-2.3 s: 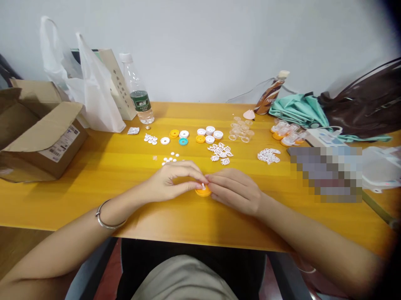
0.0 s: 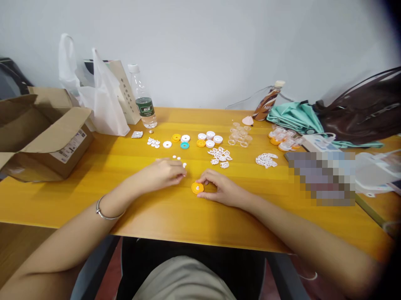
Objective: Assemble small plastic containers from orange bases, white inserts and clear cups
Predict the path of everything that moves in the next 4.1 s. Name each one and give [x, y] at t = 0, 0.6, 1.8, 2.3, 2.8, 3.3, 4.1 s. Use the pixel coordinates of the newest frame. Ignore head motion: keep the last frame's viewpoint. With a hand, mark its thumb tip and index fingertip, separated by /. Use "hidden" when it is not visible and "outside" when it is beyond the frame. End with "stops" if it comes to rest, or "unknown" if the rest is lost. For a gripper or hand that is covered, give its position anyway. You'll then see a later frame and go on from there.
small white gear: [175, 172] [196, 186] [196, 186] [195, 186] [195, 186] [195, 186] [197, 181]
small white gear: hidden hidden [185, 165] [188, 170] [203, 179] [201, 189] [201, 188]
left hand: [181, 176]/[183, 178] [193, 189]/[191, 189] [183, 168]/[187, 167] [189, 169]/[189, 170] [202, 178]/[202, 180] [196, 194]/[200, 184] [196, 190]/[202, 184]
right hand: [200, 194]/[198, 186] [200, 196]/[199, 187] [199, 200]/[196, 184] [201, 186]/[200, 176] [206, 183]/[203, 182] [203, 191]/[201, 189] [202, 189]/[205, 178]

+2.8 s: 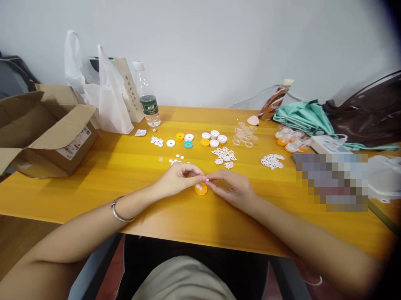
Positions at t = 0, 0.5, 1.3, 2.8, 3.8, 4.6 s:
orange round base: [201, 189] [201, 189] [202, 185] [201, 173] [209, 170] [213, 168]
white round insert: [206, 135] [206, 135] [206, 135] [206, 135] [206, 135] [200, 150]
small white gear: [207, 179] [205, 189] [204, 188] [201, 177] [209, 174] [213, 171]
left hand: [206, 178]/[205, 180] [200, 194]/[203, 184] [199, 190]/[205, 184] [200, 167]/[195, 162] [203, 146]/[203, 146] [196, 148]/[202, 140]
right hand: [209, 183]/[206, 182] [207, 191]/[205, 189] [206, 189]/[208, 178] [200, 182]/[202, 168] [207, 178]/[208, 164] [209, 175]/[211, 163]

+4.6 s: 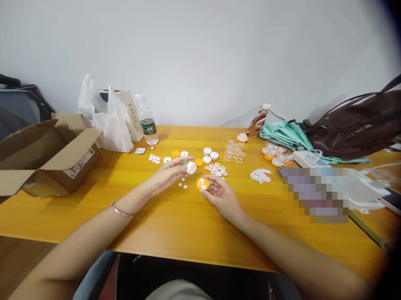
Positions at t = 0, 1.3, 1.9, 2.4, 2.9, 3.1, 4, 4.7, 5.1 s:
white round insert: [191, 167] [195, 188] [194, 189] [194, 193] [193, 194] [192, 197] [191, 201] stops
left hand: [188, 166]/[193, 158] [195, 193]/[202, 182] [193, 194]/[201, 185] [190, 195]/[205, 191] [194, 199]/[204, 194] [192, 203]/[203, 197] [197, 202]/[201, 185] [193, 190]/[197, 185] [193, 190]/[197, 187]
right hand: [199, 191]/[202, 179] [195, 196]/[199, 184] [196, 196]/[200, 184] [196, 200]/[196, 188] [197, 197]/[198, 186] [197, 200]/[201, 188] [216, 179]/[224, 180] [252, 173]/[254, 172] [249, 176]/[251, 174]

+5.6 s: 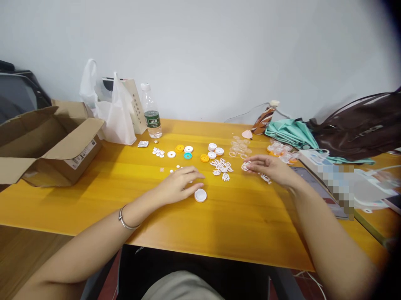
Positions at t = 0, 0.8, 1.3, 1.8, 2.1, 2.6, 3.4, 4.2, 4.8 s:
white perforated plate: [245, 167] [197, 175] [196, 171] [200, 174] [203, 175] [209, 187] [207, 189] [209, 190] [209, 185]
small white plastic piece: hidden hidden [229, 163] [218, 172] [215, 173] [213, 182] [208, 187] [210, 188] [211, 185]
left hand: [201, 185]/[207, 179] [199, 169]/[199, 166] [197, 172]/[205, 161] [204, 182]/[207, 165] [204, 183]/[201, 168] [207, 193]/[207, 173] [206, 193]/[210, 173] [206, 193]/[209, 179] [206, 189]/[205, 185]
right hand: [245, 167]/[245, 163] [232, 159]/[233, 161] [229, 161]/[230, 161] [221, 171]/[224, 170] [218, 173]/[221, 172] [217, 187]/[218, 178] [212, 191]/[208, 188] [209, 192]/[213, 187] [210, 189]/[209, 183]

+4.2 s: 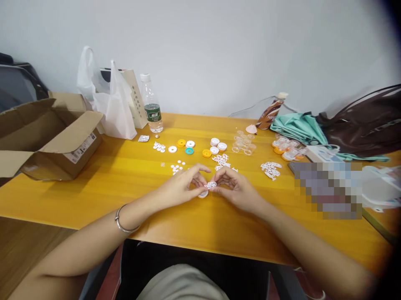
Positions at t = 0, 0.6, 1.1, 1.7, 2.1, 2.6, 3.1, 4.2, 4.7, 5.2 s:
white perforated plate: [211, 186] [212, 181] [213, 178] [206, 163] [206, 165] [208, 167] [209, 170] [207, 167] [207, 168] [207, 171]
small white plastic piece: [212, 184] [214, 181] [215, 177] [208, 163] [208, 165] [210, 167] [211, 169] hidden hidden hidden
small white plastic piece: hidden hidden hidden [228, 172] [227, 166] [224, 167] [224, 165] [209, 166] [207, 168] [208, 170]
left hand: [208, 189]/[211, 175] [208, 185]/[207, 181] [207, 183]/[207, 180] [199, 168]/[198, 167] [199, 169]/[198, 168] [200, 171]/[199, 170] [203, 173]/[202, 172] [200, 171]/[199, 170] [200, 172]/[199, 171] [201, 175]/[201, 175]
right hand: [211, 188]/[215, 183] [212, 184]/[212, 178] [212, 184]/[214, 176] [226, 171]/[232, 169] [225, 168]/[229, 169] [228, 165]/[228, 163] [222, 169]/[223, 161] [210, 171]/[206, 163] [209, 172]/[204, 166] [209, 175]/[207, 171]

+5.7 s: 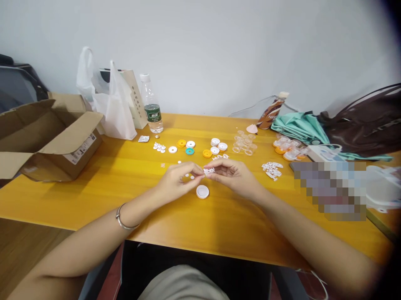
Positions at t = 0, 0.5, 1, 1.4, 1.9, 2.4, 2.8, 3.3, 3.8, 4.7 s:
white round insert: [202, 192] [202, 192] [205, 192] [206, 191] [206, 192] [209, 177] [207, 170] [208, 168] [208, 171] [201, 178]
white perforated plate: [209, 171] [203, 189] [205, 189] [206, 189] [205, 190] [210, 174] [207, 167] [207, 166] hidden hidden
clear plastic cup: hidden hidden hidden hidden hidden hidden hidden [252, 138] [214, 161] [201, 173]
left hand: [202, 177]/[202, 178] [205, 199]/[201, 190] [208, 200]/[200, 190] [207, 197]/[201, 190] [207, 201]/[202, 190] [213, 185]/[210, 174] [208, 177]/[205, 165] [208, 176]/[208, 163] [209, 177]/[206, 164] [201, 169]/[208, 158]
right hand: [208, 174]/[206, 170] [206, 189]/[202, 188] [205, 188]/[202, 188] [208, 185]/[204, 187] [207, 191]/[206, 192] [214, 176]/[213, 166] [262, 140]/[264, 140] [254, 137]/[261, 130] [215, 168]/[212, 156] [201, 185]/[195, 174]

